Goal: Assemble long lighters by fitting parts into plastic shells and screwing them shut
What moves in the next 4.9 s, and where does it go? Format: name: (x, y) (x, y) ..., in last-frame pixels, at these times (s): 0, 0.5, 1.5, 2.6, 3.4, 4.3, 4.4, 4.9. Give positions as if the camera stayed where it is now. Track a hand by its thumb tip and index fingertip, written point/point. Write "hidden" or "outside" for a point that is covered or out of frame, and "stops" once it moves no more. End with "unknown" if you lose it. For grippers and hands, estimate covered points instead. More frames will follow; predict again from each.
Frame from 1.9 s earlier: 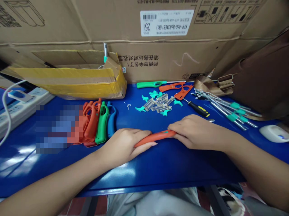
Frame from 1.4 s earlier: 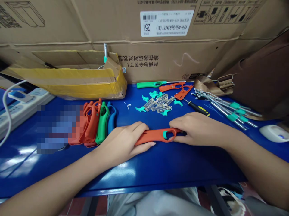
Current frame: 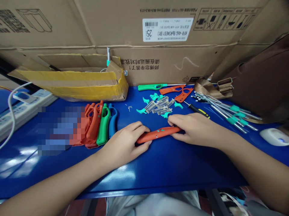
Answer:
red long lighter: (161, 133) (160, 134) (164, 132) (163, 133) (163, 132) (167, 134) stops
black and yellow screwdriver: (196, 109) (196, 109) (193, 108) (153, 117) (155, 115) (178, 110) stops
left hand: (150, 142)/(151, 136) (151, 144)/(151, 137) (151, 135)/(153, 128) (149, 141)/(153, 131) (149, 141)/(153, 131) (153, 143)/(156, 129) (153, 142)/(155, 128) (152, 134)/(154, 134)
right hand: (174, 132)/(176, 130) (168, 129)/(177, 127) (195, 109)/(198, 110) (163, 123)/(157, 113) (161, 120)/(159, 112) (189, 96)/(186, 104) stops

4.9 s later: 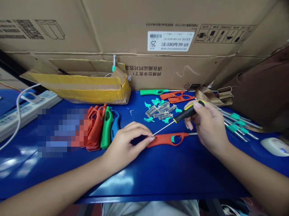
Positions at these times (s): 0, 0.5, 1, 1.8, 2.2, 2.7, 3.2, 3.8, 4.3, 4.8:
red long lighter: (168, 139) (168, 139) (168, 139) (167, 141) (168, 142) (167, 142) (164, 143) (169, 142) (166, 144) (164, 145)
black and yellow screwdriver: (182, 116) (180, 118) (185, 122) (180, 129) (179, 130) (178, 132) (179, 136) (181, 130) (178, 134) (175, 137)
left hand: (153, 139)/(155, 139) (153, 139)/(155, 139) (155, 147)/(156, 134) (155, 151)/(158, 140) (156, 152)/(158, 141) (156, 152)/(158, 141) (156, 152)/(158, 141) (157, 154)/(160, 142) stops
right hand: (192, 102)/(188, 111) (191, 104)/(186, 109) (186, 119)/(184, 114) (176, 127)/(178, 125) (177, 129)/(179, 126) (174, 134)/(177, 127) (178, 145)/(179, 115) (180, 126)/(188, 114) (173, 135)/(180, 118) (177, 145)/(180, 120)

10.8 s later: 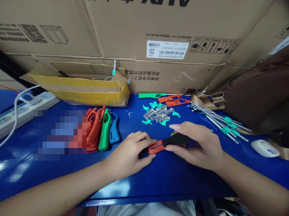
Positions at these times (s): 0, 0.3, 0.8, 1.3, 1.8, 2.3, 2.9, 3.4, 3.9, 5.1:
right hand: (169, 145)/(168, 124) (174, 146)/(172, 123) (176, 143)/(171, 122) (180, 142)/(175, 115) (176, 146)/(171, 122) (174, 149)/(169, 127) (178, 147)/(169, 127) (177, 150)/(168, 131) (179, 148)/(169, 126) (178, 152)/(168, 127)

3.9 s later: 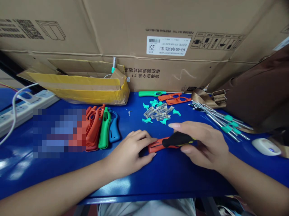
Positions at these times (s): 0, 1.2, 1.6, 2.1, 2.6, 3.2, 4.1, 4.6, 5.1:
right hand: (180, 147)/(170, 125) (179, 151)/(169, 126) (181, 150)/(170, 126) (177, 151)/(168, 130) (174, 150)/(168, 129) (182, 147)/(171, 123) (175, 149)/(169, 132) (173, 152)/(168, 138) (173, 147)/(166, 132)

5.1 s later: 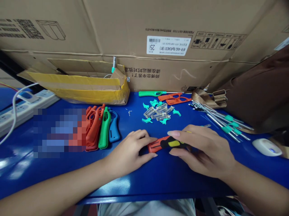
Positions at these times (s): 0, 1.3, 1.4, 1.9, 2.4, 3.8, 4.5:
red long lighter: (160, 143) (160, 143) (159, 144) (159, 144) (160, 143) (156, 137) (156, 128)
black and yellow screwdriver: (171, 143) (172, 144) (170, 140) (171, 145) (172, 149) (164, 124) (175, 121)
left hand: (156, 154)/(159, 141) (156, 154)/(159, 141) (156, 154)/(159, 142) (156, 154)/(159, 142) (156, 154)/(159, 143) (149, 145)/(144, 145) (147, 136)/(148, 135)
right hand: (173, 148)/(166, 132) (171, 151)/(167, 131) (175, 150)/(168, 124) (177, 154)/(166, 132) (173, 156)/(165, 136) (171, 123)/(170, 123) (182, 121)/(180, 124)

